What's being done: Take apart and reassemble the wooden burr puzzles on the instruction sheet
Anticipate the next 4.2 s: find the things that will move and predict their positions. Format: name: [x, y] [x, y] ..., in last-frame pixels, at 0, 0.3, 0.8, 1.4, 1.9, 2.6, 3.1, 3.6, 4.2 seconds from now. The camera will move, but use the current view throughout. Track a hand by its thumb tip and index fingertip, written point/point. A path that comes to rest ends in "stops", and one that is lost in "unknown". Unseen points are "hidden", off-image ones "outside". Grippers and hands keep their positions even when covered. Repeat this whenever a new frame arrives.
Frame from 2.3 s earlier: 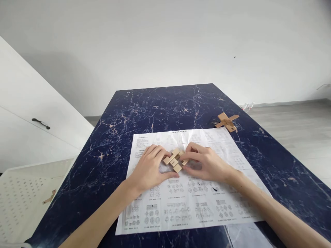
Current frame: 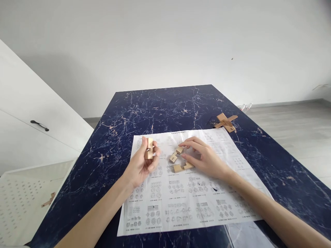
light notched wooden puzzle piece marked 1: [182, 167] [182, 167] [182, 167] [184, 166] [171, 148] [173, 157] [181, 154] [178, 155] [176, 149]
light notched wooden puzzle piece marked 2: [149, 149] [153, 150] [168, 151] hidden hidden [158, 152] stops
light notched wooden puzzle piece marked 3: [176, 154] [175, 154] [179, 153] [185, 138] [188, 134] [188, 147] [195, 146] [188, 143] [176, 155]
left hand: [149, 135]/[157, 147] [154, 139]/[167, 148] [169, 153]/[171, 155] [177, 168]/[177, 157] [169, 153]/[170, 156] [174, 154]/[181, 162] [180, 160]/[182, 160] [178, 160]/[183, 158] [177, 158]/[183, 164]
right hand: [183, 154]/[178, 147] [181, 153]/[177, 147] [181, 153]/[182, 150] [189, 140]/[193, 141] [192, 138]/[195, 140] [195, 149]/[195, 152] [200, 148]/[195, 152] [195, 145]/[196, 151] [183, 157]/[183, 149]

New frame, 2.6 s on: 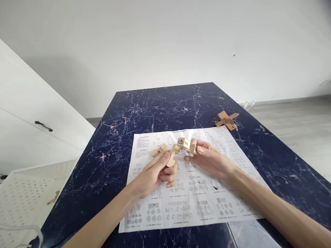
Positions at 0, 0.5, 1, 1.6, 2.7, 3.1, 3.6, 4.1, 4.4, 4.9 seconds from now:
light notched wooden puzzle piece marked 1: [173, 156] [181, 153] [178, 154] [176, 147] [173, 165] [176, 158] [173, 169] [174, 171] [175, 170] [153, 150]
light notched wooden puzzle piece marked 3: [187, 145] [194, 144] [187, 142] [175, 154] [174, 156] [172, 160] [172, 158] [172, 160] [177, 162] [151, 141]
left hand: [174, 153]/[180, 161] [179, 159]/[182, 159] [177, 159]/[183, 157] [177, 157]/[183, 163] [181, 169]/[182, 152] [177, 161]/[181, 160] [177, 158]/[180, 162] [175, 156]/[179, 162] [172, 153]/[184, 154] [145, 138]/[154, 140]
right hand: [195, 148]/[195, 150] [200, 147]/[195, 151] [195, 143]/[196, 150] [183, 155]/[182, 148] [184, 156]/[182, 151] [182, 155]/[179, 156] [180, 161]/[183, 165] [180, 158]/[184, 166] [182, 153]/[188, 166] [179, 160]/[181, 164]

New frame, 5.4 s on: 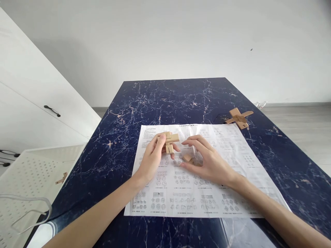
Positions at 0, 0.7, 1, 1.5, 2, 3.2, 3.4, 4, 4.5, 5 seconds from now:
light notched wooden puzzle piece marked 1: [169, 147] [176, 148] [178, 149] [176, 149] [179, 152] [182, 156] [184, 162] [185, 170] [204, 130] [234, 126]
light notched wooden puzzle piece marked 2: [188, 158] [197, 142] [194, 144] [187, 145] [187, 144] [181, 144] [185, 150] [187, 163] [202, 123] [235, 121]
light notched wooden puzzle piece marked 3: [172, 138] [174, 140] [175, 140] [173, 138] [175, 142] [175, 144] [179, 150] [178, 159] [207, 123] [238, 126]
left hand: [167, 134]/[176, 140] [187, 153]/[179, 137] [188, 154]/[178, 137] [186, 152]/[174, 132] [189, 157]/[177, 134] [193, 162]/[186, 141] [195, 171]/[191, 146] [196, 179]/[194, 147] [184, 150]/[178, 135] [180, 145]/[177, 140]
right hand: [182, 164]/[182, 146] [204, 134]/[196, 141] [201, 137]/[195, 142] [192, 148]/[189, 147] [194, 149]/[189, 142] [195, 150]/[193, 141] [193, 153]/[192, 153] [192, 154]/[203, 170] [208, 127]/[203, 139] [226, 120]/[220, 122]

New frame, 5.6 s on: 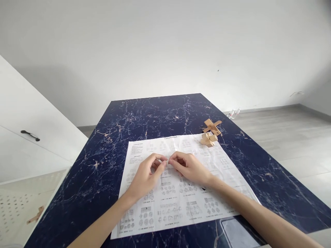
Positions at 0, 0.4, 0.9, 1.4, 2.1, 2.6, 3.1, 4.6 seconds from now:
left hand: [167, 161]/[168, 163] [143, 149]/[143, 148] [137, 149]/[136, 151] [131, 149]/[118, 163] unknown
right hand: [169, 161]/[171, 167] [174, 157]/[177, 162] [174, 159]/[180, 164] [176, 161]/[187, 166] [178, 158]/[195, 159] [178, 159]/[195, 160] [177, 160]/[191, 160] [180, 163]/[194, 165]

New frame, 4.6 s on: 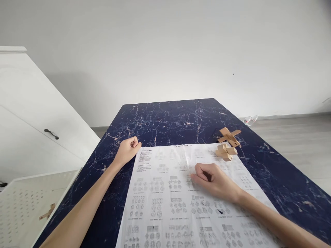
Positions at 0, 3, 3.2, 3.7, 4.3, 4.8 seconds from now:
brown wooden cross burr puzzle: [229, 136] [216, 134] [209, 132] [189, 129] [189, 171] [184, 170]
left hand: [141, 145]/[131, 148] [142, 148]/[133, 151] [142, 148]/[134, 151] [142, 149]/[134, 152] [142, 145]/[136, 152] [167, 173]/[160, 179]
right hand: [193, 175]/[209, 180] [209, 129]/[208, 129] [202, 129]/[201, 126] [187, 130]/[186, 127] [182, 155]/[181, 157] [188, 157]/[181, 161]

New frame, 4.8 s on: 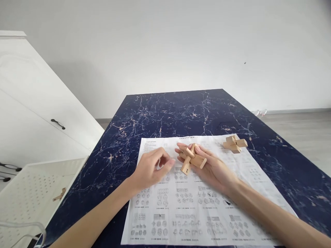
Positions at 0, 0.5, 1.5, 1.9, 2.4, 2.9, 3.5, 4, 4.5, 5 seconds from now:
brown wooden cross burr puzzle: [191, 158] [181, 166] [181, 156] [180, 161] [179, 166] [177, 167] [177, 168] [179, 161] [178, 165] [177, 166]
left hand: [173, 161]/[166, 167] [178, 175]/[170, 182] [170, 153]/[168, 169] [172, 157]/[169, 173] [165, 161]/[178, 153] [175, 181]/[188, 156] [175, 187]/[185, 156] [163, 161]/[186, 156] [173, 171]/[182, 156] [174, 173]/[182, 153]
right hand: [195, 146]/[188, 150] [189, 157]/[178, 154] [185, 164]/[180, 171] [184, 170]/[182, 181] [183, 172]/[182, 186] [181, 174]/[179, 185] [180, 176]/[181, 188] [184, 169]/[183, 183] [181, 173]/[180, 187] [181, 174]/[180, 189]

